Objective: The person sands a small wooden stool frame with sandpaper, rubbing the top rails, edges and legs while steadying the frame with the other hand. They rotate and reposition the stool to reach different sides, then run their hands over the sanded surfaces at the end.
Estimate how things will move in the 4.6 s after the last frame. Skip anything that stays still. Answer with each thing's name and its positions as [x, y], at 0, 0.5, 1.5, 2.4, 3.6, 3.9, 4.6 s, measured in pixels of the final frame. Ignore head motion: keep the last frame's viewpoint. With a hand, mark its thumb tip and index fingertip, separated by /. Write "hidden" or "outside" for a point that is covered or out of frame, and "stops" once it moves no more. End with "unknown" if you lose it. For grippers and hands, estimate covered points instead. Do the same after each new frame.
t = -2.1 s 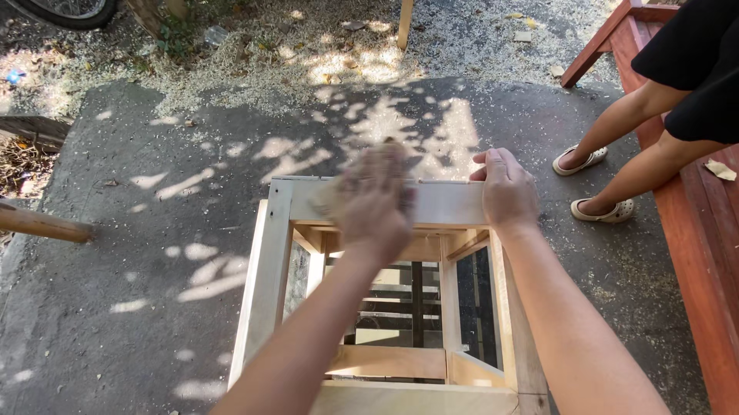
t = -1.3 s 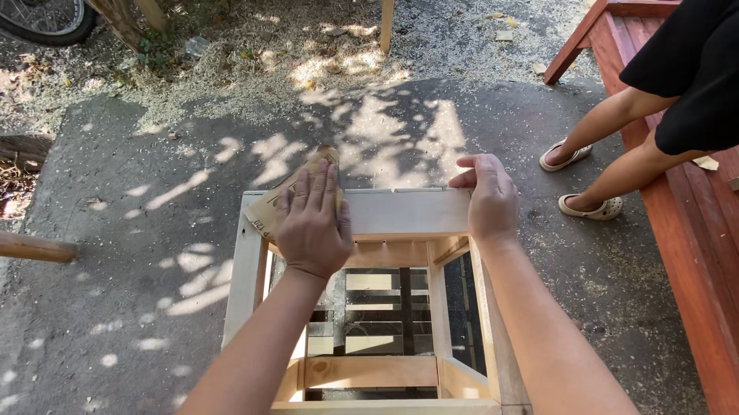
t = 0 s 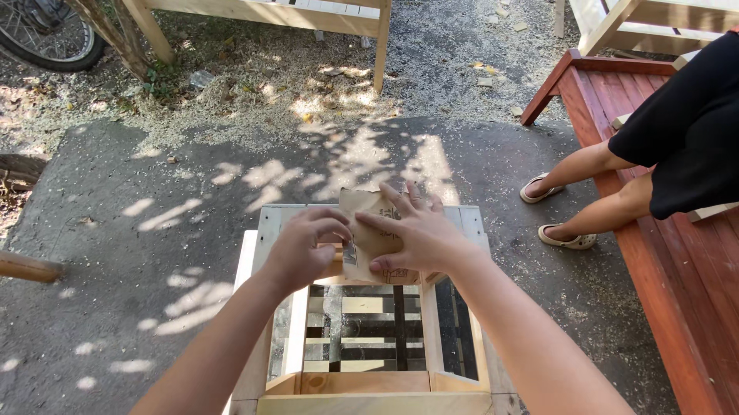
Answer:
tan sandpaper sheet: [376, 235] [332, 239] [384, 217] [404, 217] [408, 220] [340, 220] [426, 216]
left hand: [330, 245]/[348, 243] [310, 232]/[320, 210] [275, 197]/[266, 199] [282, 198]/[270, 198] [284, 201]/[286, 203] [287, 204]/[285, 202] [297, 204]/[288, 200]
right hand: [371, 273]/[359, 217] [329, 252]/[323, 188] [310, 244]/[312, 194] [392, 248]/[382, 197] [393, 256]/[380, 207] [335, 257]/[313, 216] [406, 252]/[390, 209]

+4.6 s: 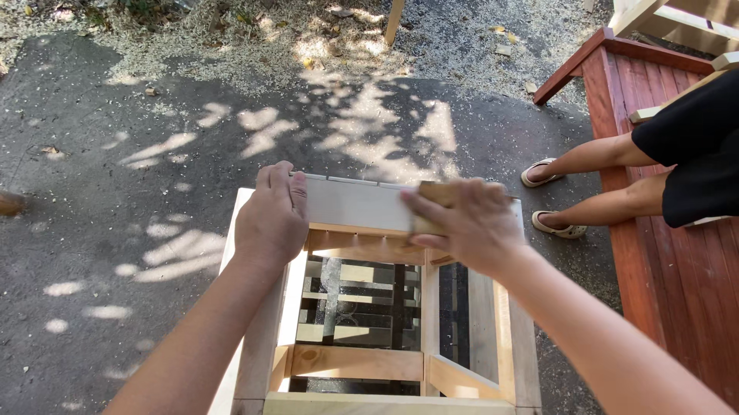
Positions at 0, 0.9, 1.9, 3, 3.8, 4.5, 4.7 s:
tan sandpaper sheet: [441, 207] [363, 202] [436, 211] [456, 219] [391, 200] [378, 200] [375, 214]
left hand: [298, 175]/[287, 167] [321, 177]/[302, 171] [328, 175]/[289, 138] [328, 173]/[287, 137] [342, 175]/[301, 142] [349, 176]/[310, 140] [342, 179]/[328, 144]
right hand: [412, 244]/[402, 194] [340, 236]/[334, 199] [421, 237]/[409, 193] [441, 240]/[430, 192] [359, 232]/[357, 181] [347, 229]/[345, 181] [366, 185]/[373, 137]

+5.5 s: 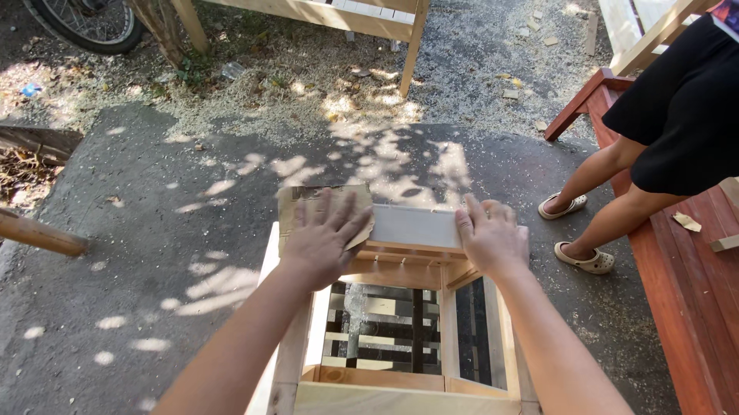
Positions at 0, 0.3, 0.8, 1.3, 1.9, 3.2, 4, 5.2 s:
tan sandpaper sheet: [321, 214] [305, 226] [380, 210] [451, 213] [309, 239] [309, 344] [315, 308] [330, 376]
left hand: [352, 250]/[361, 216] [346, 257]/[357, 225] [422, 230]/[424, 200] [452, 228]/[448, 204] [369, 240]/[356, 202] [363, 345]/[346, 297] [376, 291]/[359, 253] [357, 325]/[305, 299]
right hand: [464, 210]/[475, 193] [467, 214]/[473, 205] [469, 216]/[474, 210] [479, 218]/[484, 213] [408, 216]/[417, 202] [415, 209]/[429, 213] [413, 211]/[427, 211] [418, 212]/[436, 218]

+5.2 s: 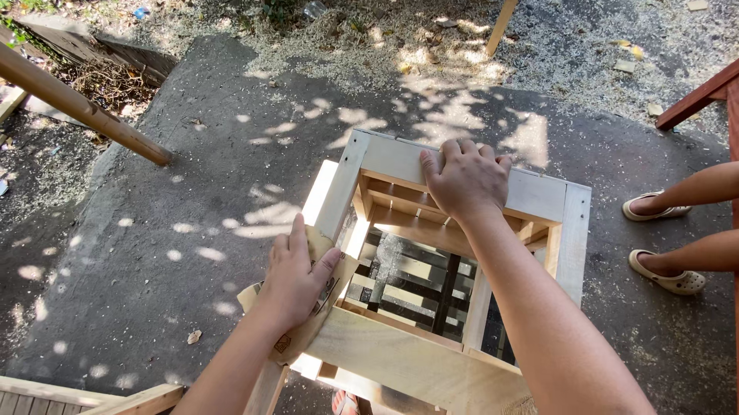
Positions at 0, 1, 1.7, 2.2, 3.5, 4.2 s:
tan sandpaper sheet: [303, 290] [324, 231] [330, 218] [342, 207] [324, 233] [333, 223]
left hand: [337, 251]/[296, 218] [340, 187]/[314, 182] [344, 225]/[318, 225] [347, 225]/[332, 165] [354, 273]/[359, 251] [371, 256]/[377, 227]
right hand: [426, 154]/[448, 167] [426, 155]/[449, 164] [426, 152]/[446, 158] [429, 153]/[450, 159] [440, 156]/[463, 163] [451, 159]/[472, 163]

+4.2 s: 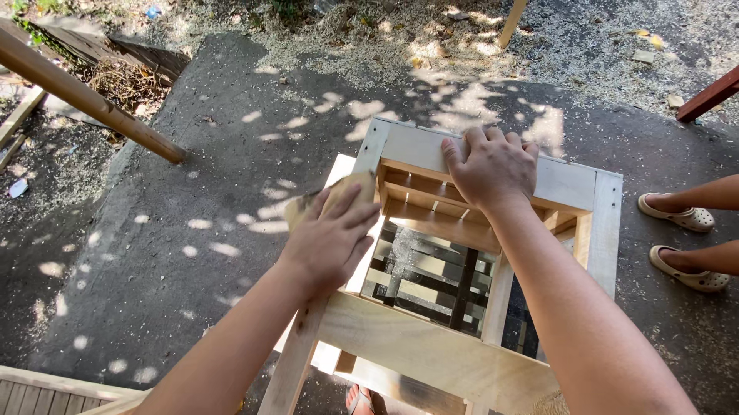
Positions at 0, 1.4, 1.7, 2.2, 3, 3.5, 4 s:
tan sandpaper sheet: [333, 205] [338, 256] [361, 205] [356, 202] [337, 243] [343, 240] [335, 245]
left hand: [369, 237]/[376, 210] [347, 299]/[373, 262] [378, 235]/[388, 209] [374, 229]/[389, 203] [377, 282]/[380, 237] [383, 283]/[385, 249] [379, 293]/[381, 255]
right hand: [448, 142]/[470, 147] [462, 145]/[485, 154] stops

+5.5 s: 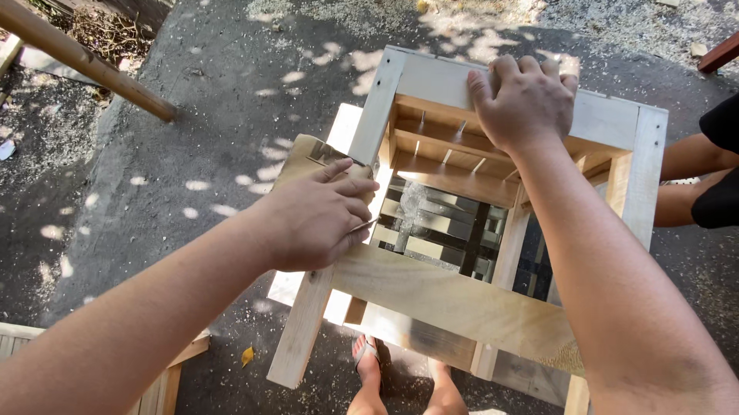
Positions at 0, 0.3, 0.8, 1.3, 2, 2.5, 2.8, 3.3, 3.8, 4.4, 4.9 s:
tan sandpaper sheet: [321, 175] [347, 163] [336, 177] [352, 180] [350, 174] [361, 190] [402, 105] [380, 140] [375, 186] [364, 197] [389, 127]
left hand: [362, 237]/[363, 228] [392, 219]/[382, 211] [380, 234]/[372, 224] [391, 226]/[380, 218] [385, 234]/[390, 224] [385, 229]/[402, 198] [424, 113]/[414, 60] [419, 150]/[401, 99] [394, 210]/[375, 153] [383, 221]/[369, 171] [415, 140]/[404, 88]
right hand: [475, 74]/[498, 83] [486, 87]/[504, 57] [457, 185]/[482, 149] [449, 225]/[468, 213] [445, 235]/[457, 265] [440, 235]/[453, 267] [443, 237]/[453, 267] [442, 239]/[449, 271] [439, 243]/[447, 267] [435, 245]/[443, 274] [440, 246]/[449, 270]

